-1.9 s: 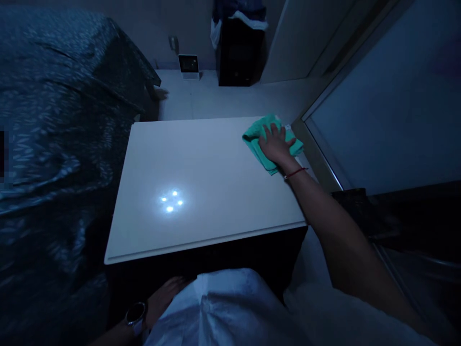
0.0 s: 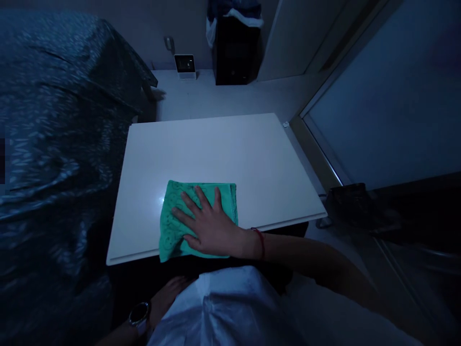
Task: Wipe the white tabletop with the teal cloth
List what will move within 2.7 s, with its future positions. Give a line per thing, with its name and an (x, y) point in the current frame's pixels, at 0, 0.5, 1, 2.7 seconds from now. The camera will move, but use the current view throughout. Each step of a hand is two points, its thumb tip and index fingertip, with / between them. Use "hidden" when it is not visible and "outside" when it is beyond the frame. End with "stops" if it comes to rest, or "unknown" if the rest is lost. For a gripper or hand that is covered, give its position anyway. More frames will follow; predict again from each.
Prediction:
teal cloth: (199, 219) (279, 154) (227, 214) (219, 131)
right hand: (182, 236)/(171, 209) (268, 150)/(271, 137) (208, 228)/(202, 201) (201, 126)/(207, 114)

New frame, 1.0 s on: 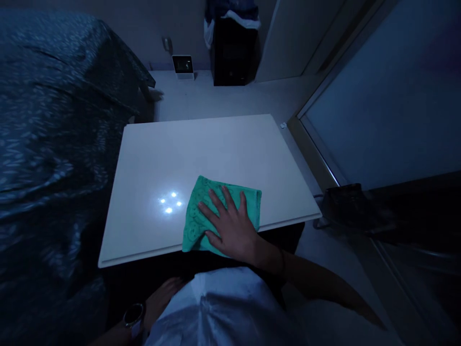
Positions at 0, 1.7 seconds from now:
teal cloth: (222, 215) (215, 131)
right hand: (203, 230)/(197, 202) (197, 127)/(203, 115)

